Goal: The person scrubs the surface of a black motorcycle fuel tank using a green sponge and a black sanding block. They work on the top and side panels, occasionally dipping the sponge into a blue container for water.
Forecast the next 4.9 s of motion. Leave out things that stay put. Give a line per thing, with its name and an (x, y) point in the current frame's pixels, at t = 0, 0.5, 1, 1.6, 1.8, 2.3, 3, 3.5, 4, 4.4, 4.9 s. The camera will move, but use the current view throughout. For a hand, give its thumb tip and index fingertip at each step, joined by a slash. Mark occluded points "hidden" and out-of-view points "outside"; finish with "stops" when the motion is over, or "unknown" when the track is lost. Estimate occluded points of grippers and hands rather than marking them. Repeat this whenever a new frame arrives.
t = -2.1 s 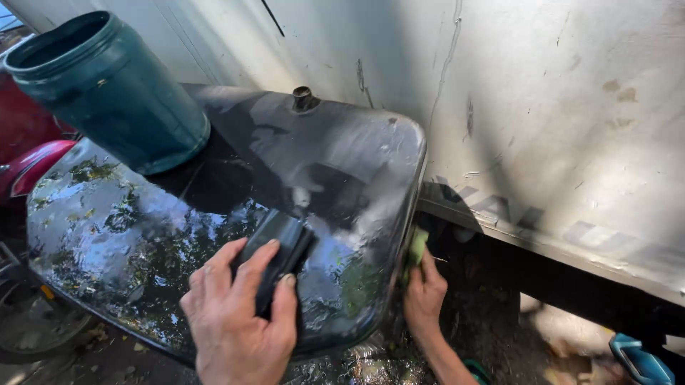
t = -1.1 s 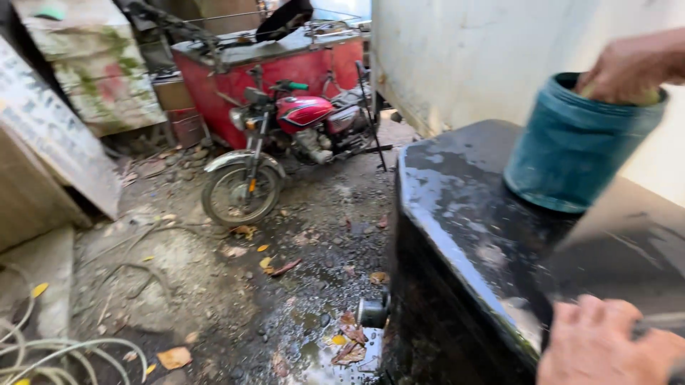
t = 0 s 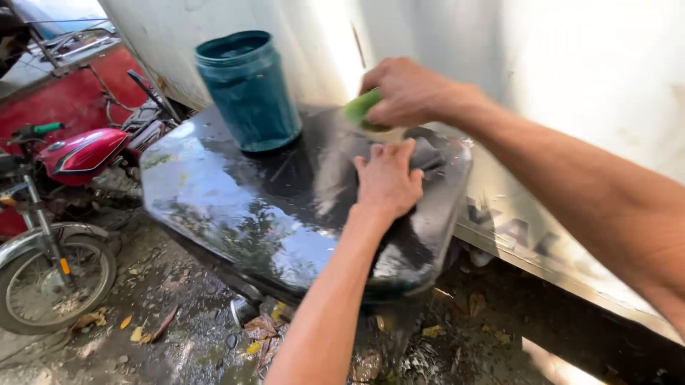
green sponge: (366, 111) (416, 167) (431, 292) (427, 278) (437, 255) (454, 210) (415, 311) (463, 207) (356, 138) (362, 161) (362, 161)
black sanding block: (422, 156) (368, 196) (350, 201) (352, 201) (353, 202) (352, 199) (353, 196) (354, 198) (385, 218) (369, 237) (463, 247)
left hand: (417, 173)/(411, 145) (362, 215)/(360, 190) (349, 215)/(345, 189) (350, 217)/(348, 188) (351, 219)/(347, 191) (351, 217)/(346, 186) (351, 214)/(350, 188) (356, 216)/(351, 191) (384, 242)/(376, 226) (343, 213)/(330, 193) (349, 211)/(340, 196)
right hand: (376, 115)/(367, 104) (412, 180)/(417, 164) (426, 295)/(429, 292) (433, 278)/(427, 278) (441, 254)/(442, 249) (461, 217)/(457, 213) (414, 317)/(415, 313) (465, 214)/(460, 215) (368, 149)/(357, 137) (375, 248)/(365, 222) (465, 260)/(472, 246)

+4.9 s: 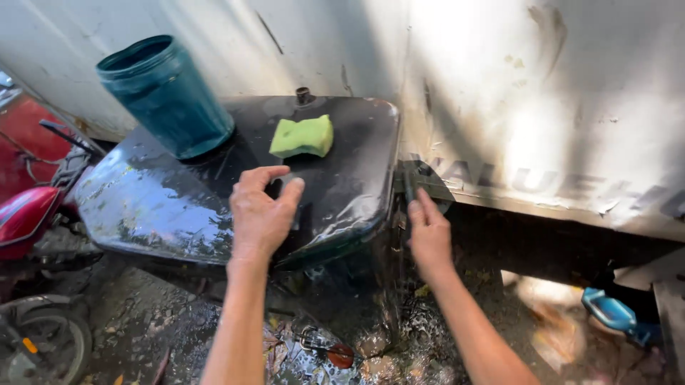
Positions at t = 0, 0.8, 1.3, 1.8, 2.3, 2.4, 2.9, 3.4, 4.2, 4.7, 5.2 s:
black sanding block: (409, 192) (401, 197) (401, 196) (399, 194) (399, 203) (400, 199) (394, 232) (395, 250) (398, 218) (398, 194) (402, 185)
left hand: (298, 184)/(287, 173) (255, 179)/(226, 172) (253, 180)/(224, 172) (261, 174)/(225, 170) (256, 178)/(228, 170) stops
right hand: (413, 203)/(417, 191) (400, 203)/(402, 193) (401, 202)/(404, 196) (397, 199)/(402, 192) (399, 213)/(394, 199) (400, 205)/(403, 194) (397, 239)/(402, 225) (394, 265)/(399, 246) (397, 221)/(402, 212) (398, 203)/(403, 193) (404, 191)/(405, 180)

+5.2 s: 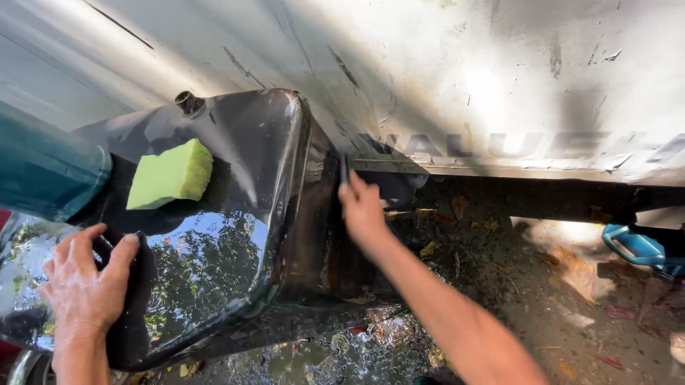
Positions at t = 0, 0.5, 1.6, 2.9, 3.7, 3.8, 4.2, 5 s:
black sanding block: (345, 180) (336, 204) (353, 174) (324, 245) (311, 182) (307, 247) (309, 204) (333, 172)
right hand: (345, 189)/(350, 171) (336, 223)/(345, 200) (352, 180)/(359, 173) (318, 262)/(332, 231) (309, 194)/(328, 171) (299, 267)/(315, 231) (304, 221)/(319, 188) (331, 177)/(342, 161)

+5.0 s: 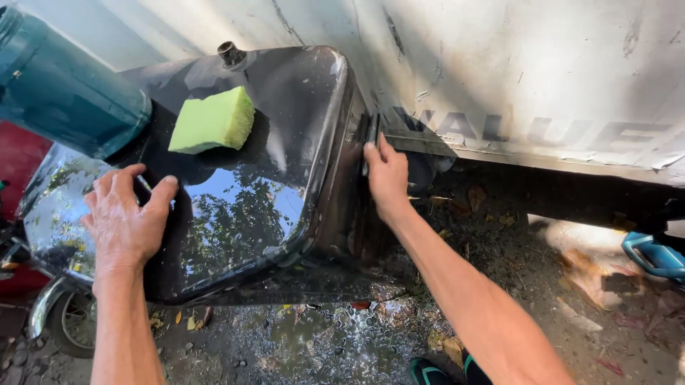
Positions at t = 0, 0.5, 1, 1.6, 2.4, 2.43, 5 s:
black sanding block: (370, 141) (364, 123) (343, 232) (353, 287) (349, 276) (348, 271) (385, 235)
right hand: (369, 146)/(379, 132) (361, 126)/(370, 111) (340, 261)/(347, 234) (346, 294)/(351, 283) (340, 294)/(350, 275) (340, 289)/(350, 271) (388, 252)/(392, 236)

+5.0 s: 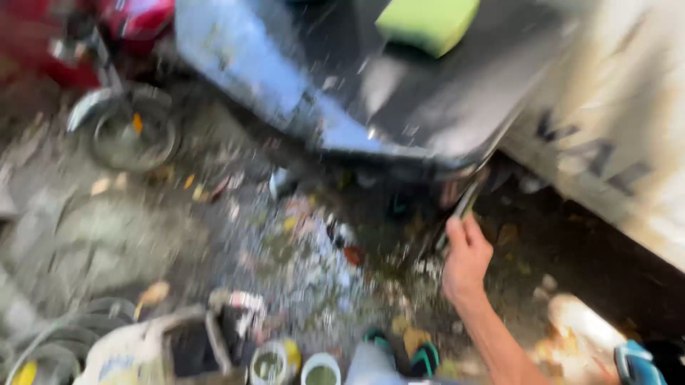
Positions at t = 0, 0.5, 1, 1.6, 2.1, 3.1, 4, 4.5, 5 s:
green sponge: (428, 21) (428, 21) (428, 21) (562, 36) (436, 201) hidden (401, 111) (396, 103) (395, 105)
black sanding block: (462, 209) (441, 212) (452, 209) (449, 200) (448, 230) (497, 259) (464, 187) (486, 158) (504, 140)
right hand: (457, 224)/(467, 213) (432, 228)/(446, 211) (441, 224)/(458, 191) (445, 207)/(456, 195) (448, 233)/(445, 222) (497, 261)/(500, 257) (459, 193)/(471, 184) (484, 166)/(493, 158) (505, 144)/(509, 133)

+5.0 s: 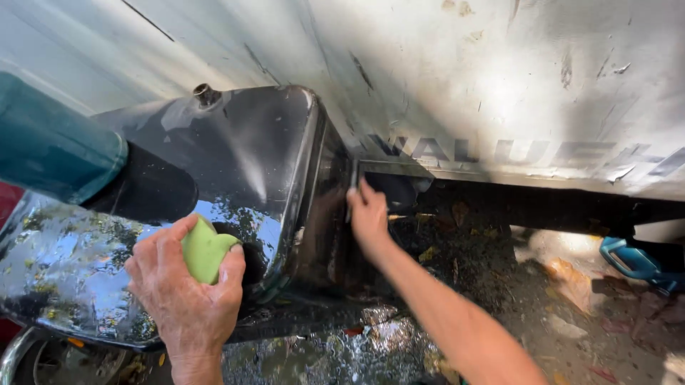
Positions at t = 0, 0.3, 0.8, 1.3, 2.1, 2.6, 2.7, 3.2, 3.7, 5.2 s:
black sanding block: (353, 187) (349, 230) (350, 230) (351, 218) (354, 194) (360, 167) (343, 198) (330, 199) (322, 225) (346, 250)
right hand: (352, 192)/(355, 177) (346, 239)/(358, 220) (349, 241)/(359, 221) (352, 229)/(359, 210) (353, 199)/(363, 187) (355, 169)/(365, 163) (340, 207)/(354, 192) (325, 209)/(329, 193) (316, 242)/(330, 210) (342, 271)/(350, 243)

